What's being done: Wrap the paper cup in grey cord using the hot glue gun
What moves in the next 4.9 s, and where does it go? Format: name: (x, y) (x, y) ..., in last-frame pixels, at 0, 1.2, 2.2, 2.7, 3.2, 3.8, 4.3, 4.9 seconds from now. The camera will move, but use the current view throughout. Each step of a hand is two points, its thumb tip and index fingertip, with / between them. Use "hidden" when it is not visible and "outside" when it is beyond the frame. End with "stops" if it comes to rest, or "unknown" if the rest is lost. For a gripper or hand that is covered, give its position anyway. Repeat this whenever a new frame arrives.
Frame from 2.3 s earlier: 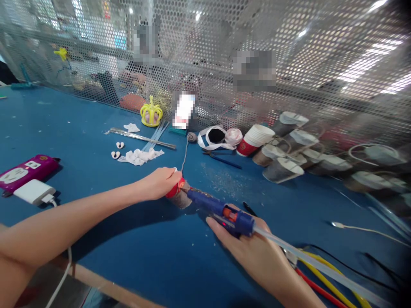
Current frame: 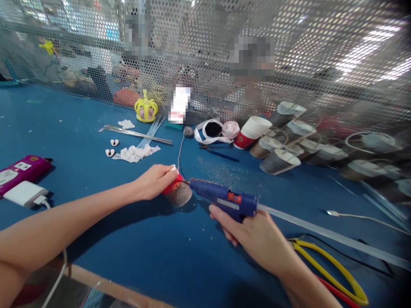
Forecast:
blue hot glue gun: (228, 200) (226, 203) (225, 204) (225, 205) (224, 207) (221, 210) (214, 215) (227, 200)
right hand: (210, 206)/(221, 226) (209, 208)/(216, 222) (208, 211)/(216, 214) (209, 212)/(211, 215) (209, 208)/(210, 218) (207, 213)/(212, 223) (202, 219)/(209, 226) (210, 207)/(220, 223)

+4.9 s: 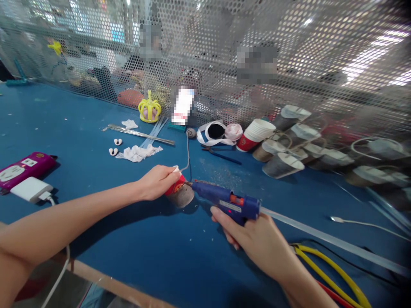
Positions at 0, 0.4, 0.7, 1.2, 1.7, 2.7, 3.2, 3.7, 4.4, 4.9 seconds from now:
red paper cup partly wrapped in grey cord: (180, 190) (181, 191) (180, 191) (179, 188) (179, 189) (182, 184) (183, 196) (183, 204) (186, 217) (181, 211)
blue hot glue gun: (229, 202) (229, 198) (230, 202) (221, 214) (226, 208) (252, 177) (238, 178) (241, 192) stops
grey cord: (189, 157) (189, 157) (189, 157) (189, 157) (189, 157) (189, 157) (189, 157) (188, 162) (196, 173) (208, 170)
left hand: (181, 172)/(176, 187) (182, 172)/(175, 188) (181, 172)/(176, 188) (180, 172)/(179, 187) (180, 173)/(181, 187) (184, 170)/(180, 184) (184, 181)/(183, 193) (180, 194)/(172, 206) (185, 202)/(176, 215) (183, 192)/(179, 201)
right hand: (212, 209)/(222, 225) (211, 205)/(220, 222) (211, 208)/(222, 227) (205, 220)/(210, 228) (208, 216)/(216, 228) (236, 181)/(235, 184) (235, 179)/(247, 190) (184, 169)/(181, 185) (190, 183)/(188, 185) (211, 177)/(210, 187)

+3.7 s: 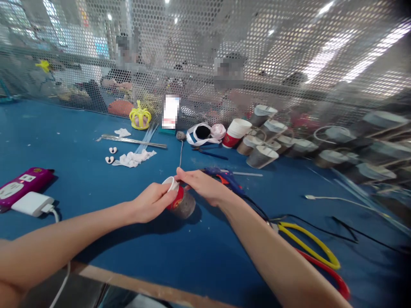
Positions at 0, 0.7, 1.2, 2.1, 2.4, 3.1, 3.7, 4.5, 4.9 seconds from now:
red paper cup partly wrapped in grey cord: (180, 199) (184, 210) (179, 206) (182, 211) (181, 209) (183, 213) (183, 213) (182, 210) (181, 208)
grey cord: (180, 161) (187, 169) (198, 166) (192, 172) (192, 172) (191, 173) (186, 174) (184, 172) (182, 173)
left hand: (177, 190)/(171, 203) (182, 196)/(175, 209) (179, 189)/(177, 198) (181, 193)/(177, 205) (180, 193)/(178, 204) (180, 195)/(176, 207) (179, 199)/(171, 210) (176, 196)/(170, 207) (177, 192)/(176, 201)
right hand: (177, 168)/(177, 183) (184, 179)/(183, 181) (201, 172)/(201, 180) (197, 172)/(198, 182) (198, 172)/(198, 182) (195, 174)/(196, 184) (186, 180)/(188, 190) (182, 183)/(186, 193) (182, 184)/(187, 194)

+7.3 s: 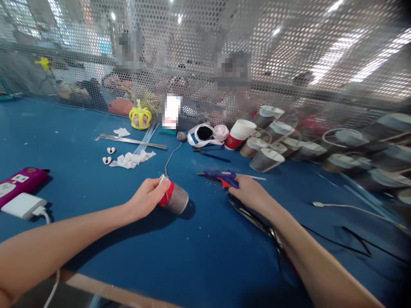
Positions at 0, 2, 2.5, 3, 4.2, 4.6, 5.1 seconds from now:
blue hot glue gun: (225, 178) (221, 208) (220, 209) (223, 212) (221, 215) (216, 222) (218, 219)
right hand: (230, 188)/(230, 187) (211, 209)/(208, 219) (211, 209)/(208, 218) (212, 217)/(210, 221) (212, 216)/(207, 224) (213, 226)/(202, 229) (213, 221)/(203, 223)

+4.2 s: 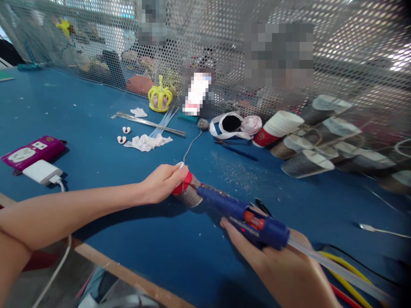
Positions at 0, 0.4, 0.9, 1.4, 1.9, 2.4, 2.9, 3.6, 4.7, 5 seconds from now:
blue hot glue gun: (247, 219) (239, 225) (242, 223) (239, 226) (236, 228) (238, 227) (242, 224) (243, 210) stops
right hand: (234, 218)/(226, 224) (235, 230)/(220, 229) (235, 224)/(222, 223) (235, 224)/(221, 222) (232, 227)/(221, 223) (231, 228)/(220, 223) (235, 225)/(222, 224) (236, 208)/(230, 217) (234, 207)/(229, 219) (235, 215)/(227, 221)

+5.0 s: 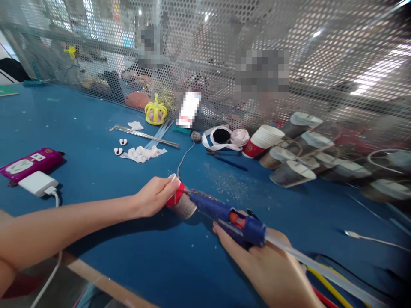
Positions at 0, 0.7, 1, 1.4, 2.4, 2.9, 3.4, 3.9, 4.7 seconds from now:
blue hot glue gun: (231, 220) (233, 221) (232, 214) (233, 218) (227, 228) (231, 210) (243, 188) (231, 181) hidden
grey cord: (182, 157) (182, 157) (182, 157) (182, 157) (182, 157) (182, 157) (182, 157) (182, 157) (204, 160)
left hand: (180, 180)/(181, 197) (180, 179)/(179, 198) (179, 180)/(173, 199) (179, 179)/(173, 199) (180, 179)/(184, 198) (180, 181)/(170, 199) (179, 180)/(169, 198) (178, 179)/(167, 197) (181, 183)/(170, 201)
right hand: (224, 223)/(217, 229) (223, 221)/(220, 230) (221, 216)/(223, 232) (221, 218)/(223, 238) (219, 232)/(216, 241) (221, 214)/(219, 228) (232, 195)/(237, 200) (229, 184)/(238, 192) (198, 167)/(198, 172)

